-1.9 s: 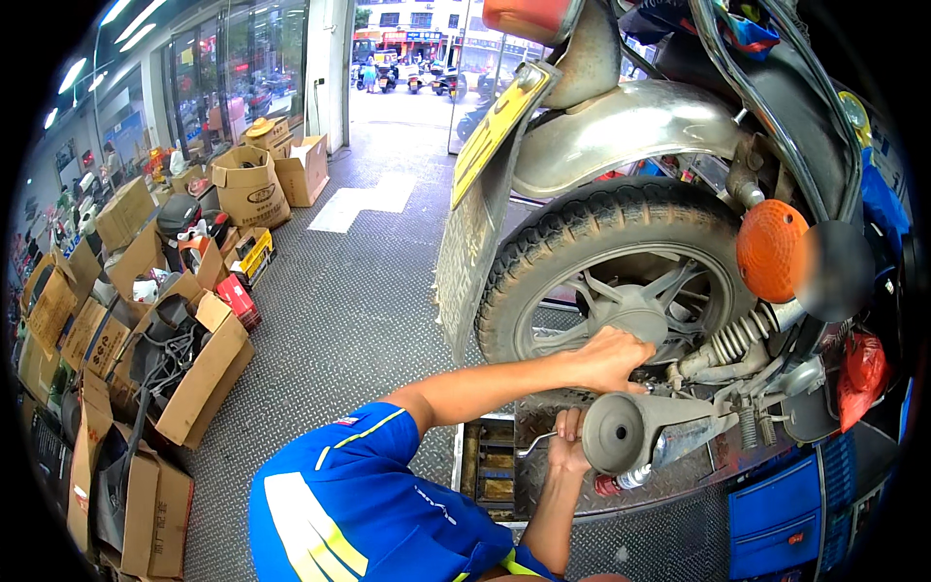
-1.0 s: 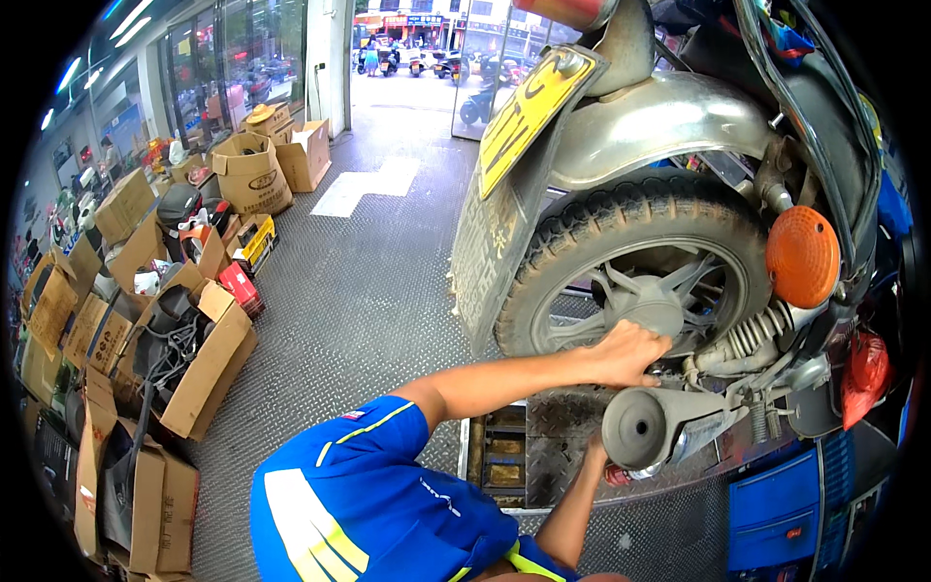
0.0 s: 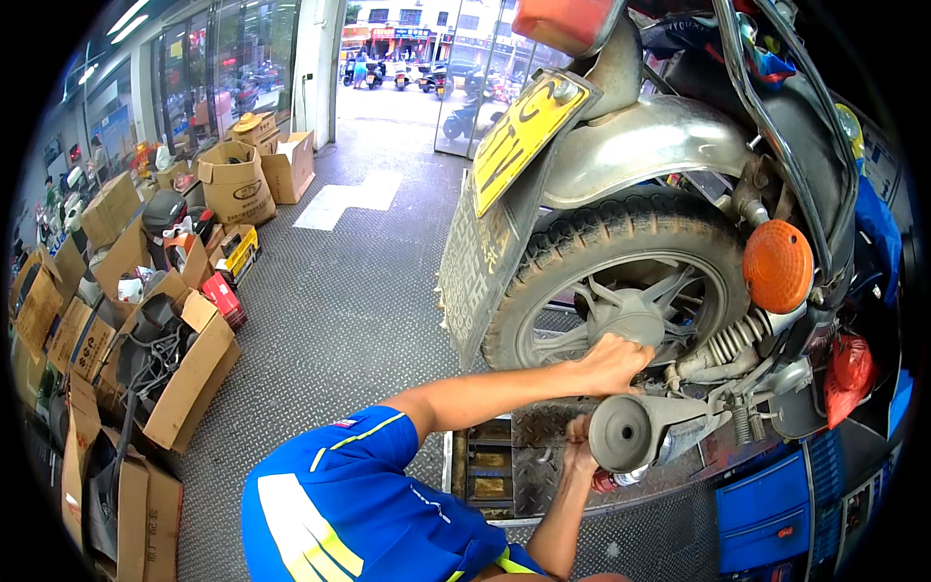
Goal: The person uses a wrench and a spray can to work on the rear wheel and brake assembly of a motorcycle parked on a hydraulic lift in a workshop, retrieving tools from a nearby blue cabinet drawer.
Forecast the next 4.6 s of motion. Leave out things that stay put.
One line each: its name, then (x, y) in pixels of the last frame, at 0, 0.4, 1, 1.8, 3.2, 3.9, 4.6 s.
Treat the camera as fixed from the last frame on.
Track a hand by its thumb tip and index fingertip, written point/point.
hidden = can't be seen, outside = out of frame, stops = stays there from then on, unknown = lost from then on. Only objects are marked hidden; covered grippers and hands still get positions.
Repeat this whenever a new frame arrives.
silver offset ring wrench: hidden (549, 433) (543, 419) (547, 429) (578, 461) hidden hidden
right hand: (613, 415)/(602, 415) (605, 407)/(593, 406) (615, 405)/(601, 404) (611, 415)/(599, 409) (639, 438)/(638, 426) (574, 440)/(604, 441) (653, 465)/(679, 480)

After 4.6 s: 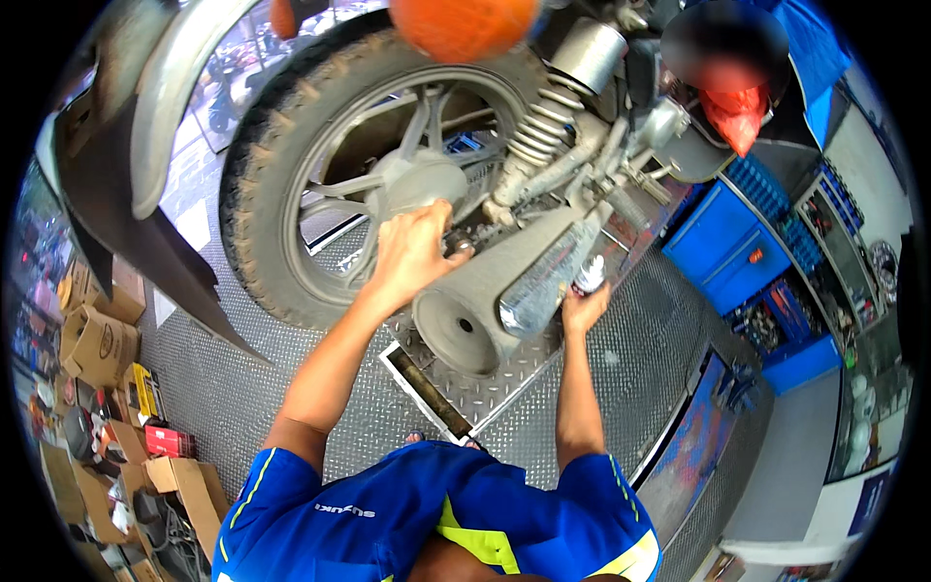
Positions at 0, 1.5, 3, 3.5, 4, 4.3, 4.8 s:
right hand: (569, 285)/(606, 282) (520, 272)/(513, 266) (487, 282)/(475, 287) (486, 274)/(479, 275) (450, 278)/(445, 281) (455, 290)/(451, 294) (493, 269)/(492, 265)

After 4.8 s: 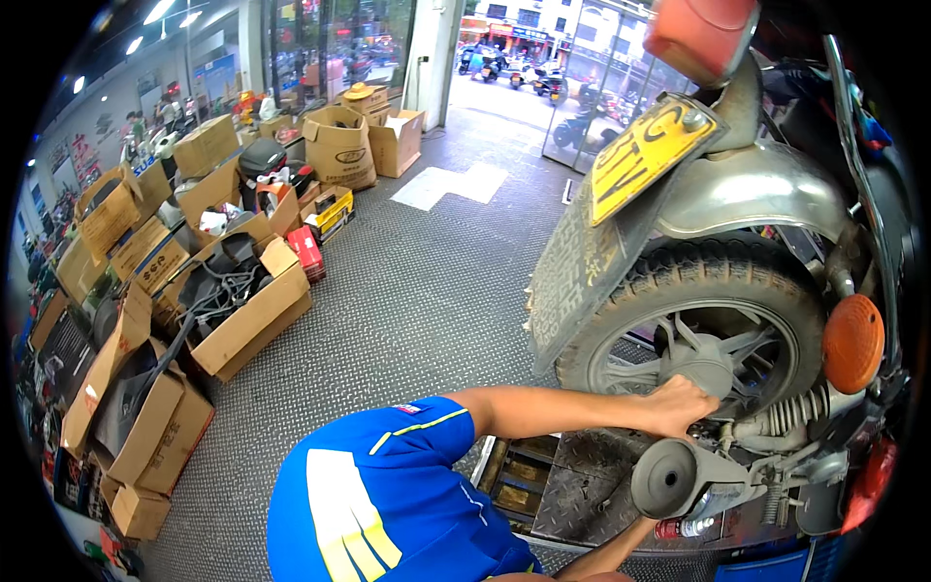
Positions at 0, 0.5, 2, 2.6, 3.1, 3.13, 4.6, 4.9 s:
silver offset ring wrench: hidden hidden hidden (588, 462) (582, 460) (581, 452) (610, 496) (584, 454)
right hand: (669, 463)/(669, 460) (655, 462)/(647, 456) (673, 473)/(663, 466) (651, 463)/(642, 454) (644, 461)/(636, 455) (639, 458)/(631, 451) (672, 482)/(667, 475) (650, 460)/(637, 452)

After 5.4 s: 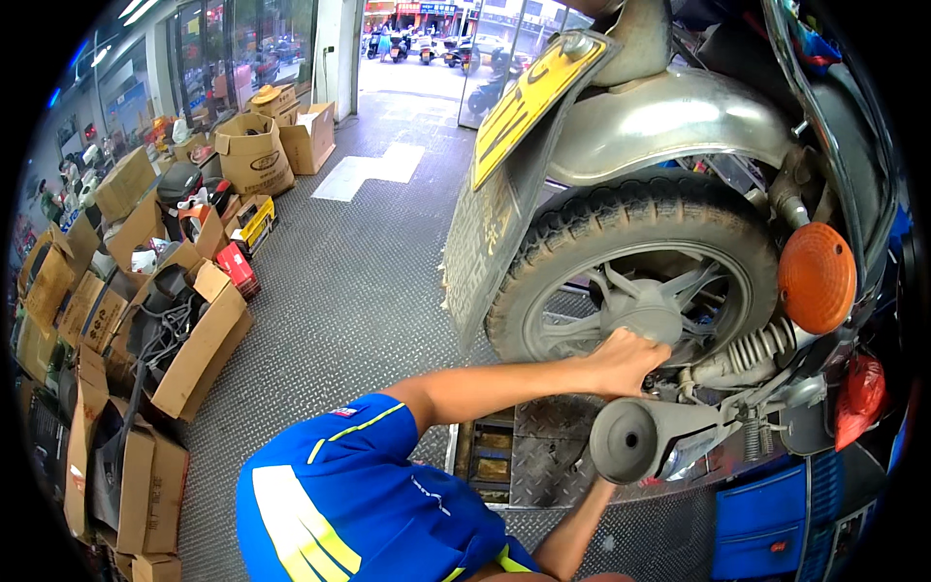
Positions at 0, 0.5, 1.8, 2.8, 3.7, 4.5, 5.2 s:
silver offset ring wrench: (582, 454) hidden hidden (583, 457) (551, 425) (553, 427) hidden
left hand: (649, 396)/(651, 358) (648, 396)/(652, 357) (647, 392)/(651, 356) (650, 398)/(651, 359) (607, 381)/(596, 374) (611, 381)/(604, 372) (644, 381)/(647, 395)
right hand: (628, 427)/(623, 424) (642, 431)/(642, 419) (628, 425)/(618, 416) (635, 442)/(636, 435) (607, 417)/(590, 413) (606, 416)/(585, 415) (596, 477)/(607, 472)

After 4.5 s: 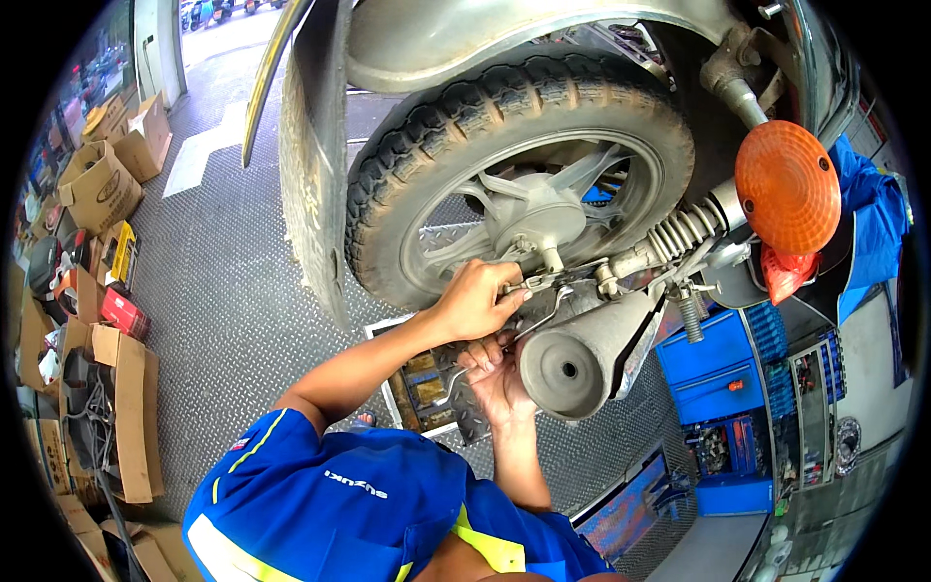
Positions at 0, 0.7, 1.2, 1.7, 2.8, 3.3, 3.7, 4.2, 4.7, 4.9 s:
silver offset ring wrench: (477, 364) hidden hidden hidden hidden hidden (515, 400) hidden hidden hidden
left hand: (524, 296)/(513, 287) (562, 287)/(568, 300) (551, 273)/(566, 296) (554, 293)/(562, 303) (547, 290)/(557, 303) (534, 330)/(541, 319) (514, 372)/(522, 352) (407, 319)/(377, 298) (387, 289)/(366, 266) (383, 290)/(361, 265)
right hand: (531, 334)/(508, 341) (538, 379)/(547, 370) (533, 343)/(544, 329) (538, 361)/(547, 348) (520, 392)/(519, 386) (518, 396)/(513, 399) (537, 385)/(531, 385) (577, 309)/(570, 289) (563, 295)/(567, 287) (558, 292)/(563, 289)

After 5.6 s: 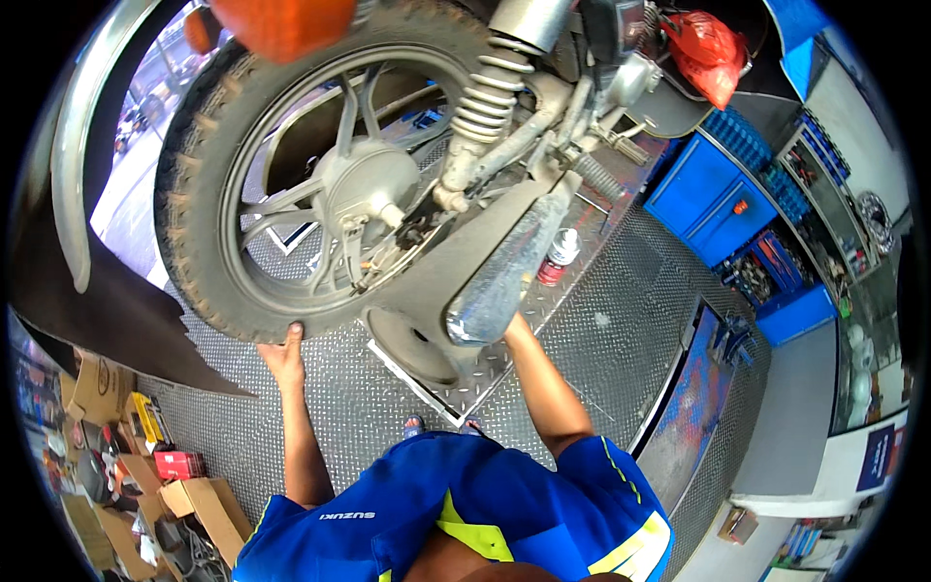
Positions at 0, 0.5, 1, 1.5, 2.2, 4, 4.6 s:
T-handle socket wrench: hidden (595, 203) (609, 218) (622, 233) (542, 402) (572, 406) (565, 399)
left hand: (295, 324)/(263, 313) (317, 371)/(288, 355) (348, 435)/(332, 410) (438, 389)/(439, 366) (533, 367)/(548, 377) (540, 353)/(553, 365) (535, 346)/(547, 363)
right hand: (471, 276)/(466, 267) (604, 221)/(612, 214) (595, 205)/(595, 200) (628, 254)/(625, 246) (548, 428)/(552, 407) (654, 416)/(608, 403) (638, 383)/(596, 370)

